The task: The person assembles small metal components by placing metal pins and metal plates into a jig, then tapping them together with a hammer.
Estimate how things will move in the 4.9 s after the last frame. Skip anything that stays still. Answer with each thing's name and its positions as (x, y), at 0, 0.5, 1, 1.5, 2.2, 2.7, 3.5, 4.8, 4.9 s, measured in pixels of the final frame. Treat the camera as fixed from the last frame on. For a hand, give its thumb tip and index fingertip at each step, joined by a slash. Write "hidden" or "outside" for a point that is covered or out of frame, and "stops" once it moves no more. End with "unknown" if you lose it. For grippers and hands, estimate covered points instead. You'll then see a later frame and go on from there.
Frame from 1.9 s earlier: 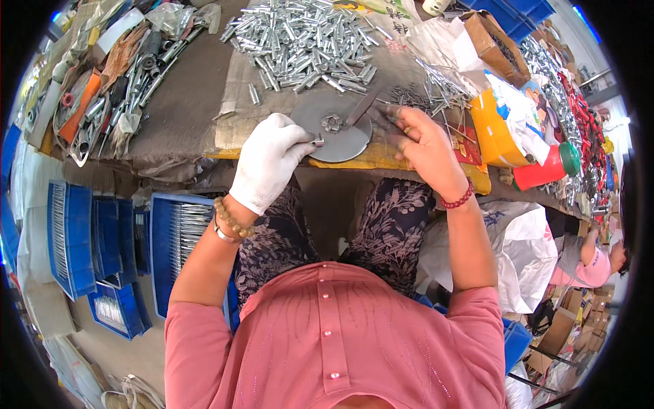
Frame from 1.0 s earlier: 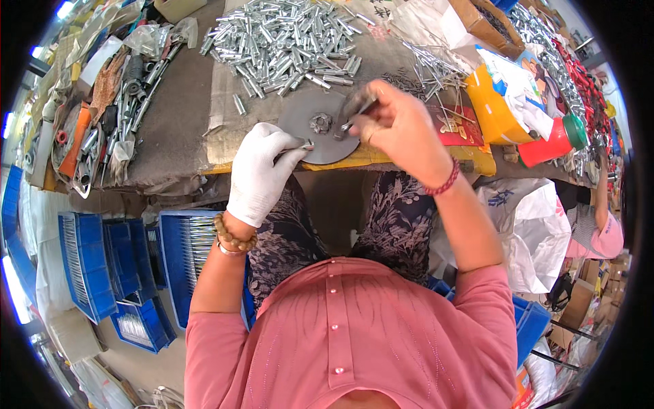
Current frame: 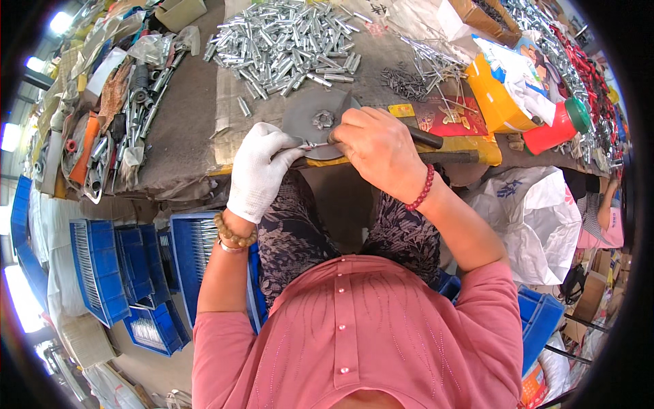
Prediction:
small dark hammer: (419, 136) (419, 136) (419, 136) (419, 136) (363, 115) (345, 131) (338, 120) (350, 113) (350, 113)
short silver metal sleeve: (305, 146) (304, 139) (307, 154) (302, 141) (303, 138) (309, 147) (308, 144) (267, 168) (234, 194)
thin metal rod: (323, 144) (319, 136) hidden hidden (330, 133) (334, 142) (332, 140) (299, 200) (265, 214)
left hand: (297, 155)/(295, 147) (298, 147)/(293, 142) (303, 158)/(294, 154) (300, 148)/(293, 142) (299, 144)/(292, 140) (303, 152)/(297, 147) (301, 151)/(298, 144) (276, 184)/(254, 163) (245, 204)/(226, 189)
right hand: (346, 143)/(347, 144) (335, 136)/(332, 131) (317, 153)/(321, 146) (316, 141)/(318, 135) (363, 125)/(361, 108) (359, 139)/(345, 120) (351, 132)/(341, 115) (337, 182)/(329, 162) (344, 156)/(335, 138)

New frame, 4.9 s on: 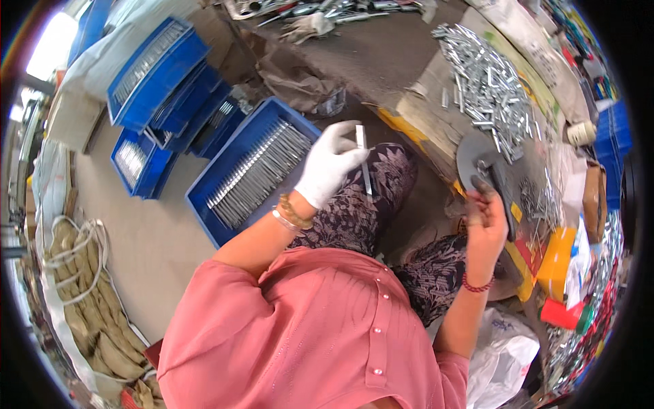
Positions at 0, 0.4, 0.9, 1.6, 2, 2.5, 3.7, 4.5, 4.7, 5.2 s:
short silver metal sleeve: (361, 138) (282, 136) hidden hidden hidden hidden hidden hidden hidden hidden
thin metal rod: (367, 176) (296, 154) hidden hidden hidden hidden hidden hidden hidden hidden
short silver metal sleeve: (445, 97) (445, 97) (445, 97) (432, 89) (453, 117) (462, 164) stops
thin metal rod: hidden hidden hidden hidden (530, 231) (497, 191) (472, 180) (471, 184) (474, 185) hidden
left hand: (365, 154)/(354, 127) (288, 139)/(276, 132) (277, 111)/(275, 111) (429, 97)/(421, 81) (445, 109)/(447, 103) (450, 163)/(453, 156) stops
right hand: (468, 201)/(472, 184) (482, 196)/(481, 182) (482, 199)/(480, 186) (462, 214)/(467, 202) (532, 244)/(540, 235) (501, 202)/(508, 194) (485, 195)/(484, 193) (519, 192)/(522, 190) (515, 187)/(518, 186) (476, 170)/(479, 155)

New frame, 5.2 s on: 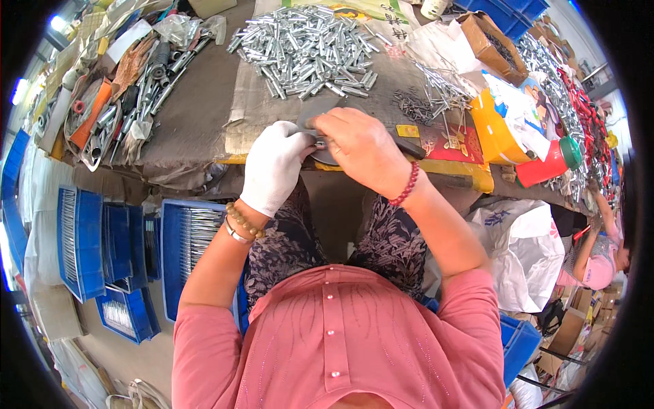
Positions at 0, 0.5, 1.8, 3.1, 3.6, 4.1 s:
small dark hammer: (405, 146) (405, 146) (405, 146) (361, 129) (350, 150) (350, 145)
right hand: (329, 136)/(319, 123) (332, 138)/(326, 111) (329, 138)/(318, 117) (368, 142)/(365, 116) (369, 169)/(356, 146) (368, 170)/(351, 148)

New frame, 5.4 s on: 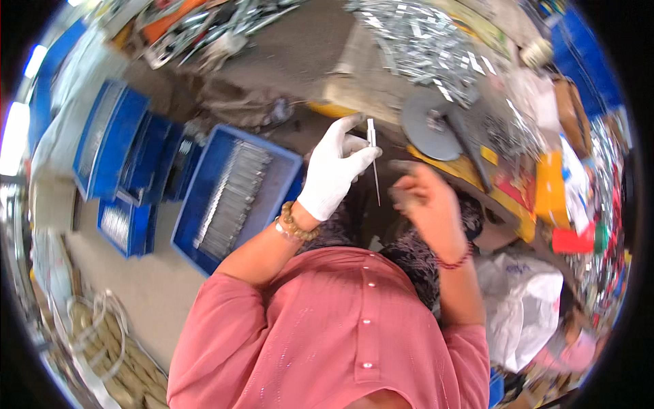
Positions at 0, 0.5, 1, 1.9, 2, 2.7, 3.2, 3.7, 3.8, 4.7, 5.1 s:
short silver metal sleeve: (371, 133) (238, 152) hidden hidden hidden hidden hidden hidden hidden hidden hidden
short silver metal sleeve: hidden hidden hidden hidden (364, 65) (393, 120) (404, 128) stops
thin metal rod: hidden hidden hidden hidden hidden (464, 148) (429, 137) (420, 134) (420, 135) (429, 143) (431, 143)
left hand: (370, 151)/(354, 119) (243, 158)/(234, 157) (217, 134)/(217, 137) (373, 81)/(361, 62) (368, 83)/(356, 64) (390, 123)/(383, 111) (400, 132)/(397, 121) (394, 126)/(395, 120) (397, 128)/(397, 122) (397, 133)/(395, 127) (398, 132)/(396, 127)
right hand: (398, 189)/(400, 173) (443, 161)/(438, 146) (437, 164)/(431, 152) (486, 190)/(484, 176) (512, 176)/(521, 163) (476, 167)/(479, 153) (443, 153)/(443, 145) (438, 151)/(436, 143) (436, 152)/(436, 147) (489, 145)/(493, 142) (483, 133)/(487, 129)

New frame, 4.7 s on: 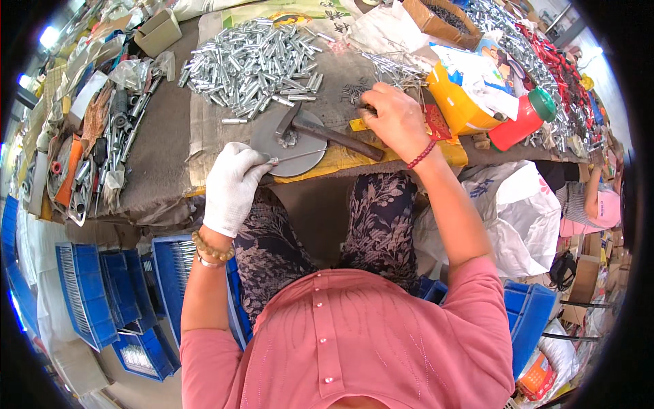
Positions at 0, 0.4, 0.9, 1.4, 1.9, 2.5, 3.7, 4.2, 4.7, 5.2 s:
small dark hammer: (322, 133) (322, 133) (322, 133) (322, 133) (322, 133) (304, 133) (309, 115) stops
thin metal rod: (301, 154) (303, 154) hidden hidden hidden (298, 153) (313, 143) (297, 155) (287, 151) (285, 152)
right hand: (365, 111)/(368, 105) (348, 107)/(351, 100) (277, 150)/(261, 124) (283, 148)/(273, 121) (282, 156)/(265, 139) (317, 142)/(304, 121) (330, 125)/(322, 107) (319, 154)/(318, 154) (311, 153)/(306, 149) (307, 154)/(300, 150)

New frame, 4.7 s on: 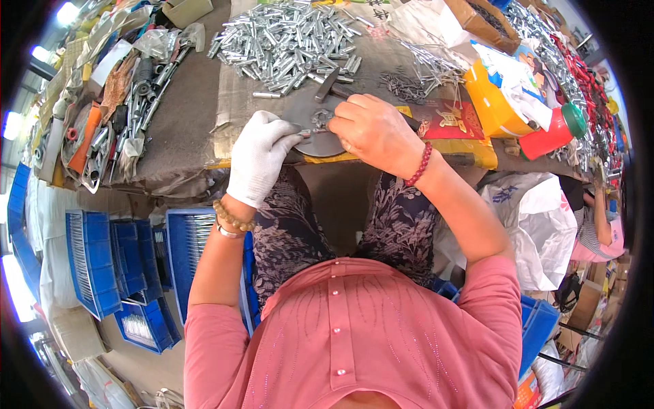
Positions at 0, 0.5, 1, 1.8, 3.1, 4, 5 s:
small dark hammer: (345, 94) (345, 94) (345, 94) (345, 94) (291, 87) (291, 98) (305, 124)
thin metal rod: (320, 131) (318, 132) (315, 131) hidden (340, 131) (339, 131) (323, 133)
right hand: (345, 136)/(340, 132) (340, 137)/(334, 132) (317, 161)/(319, 148) (312, 120)/(302, 114) (302, 83)/(296, 77) (292, 92)/(293, 85) (323, 123)/(319, 120)

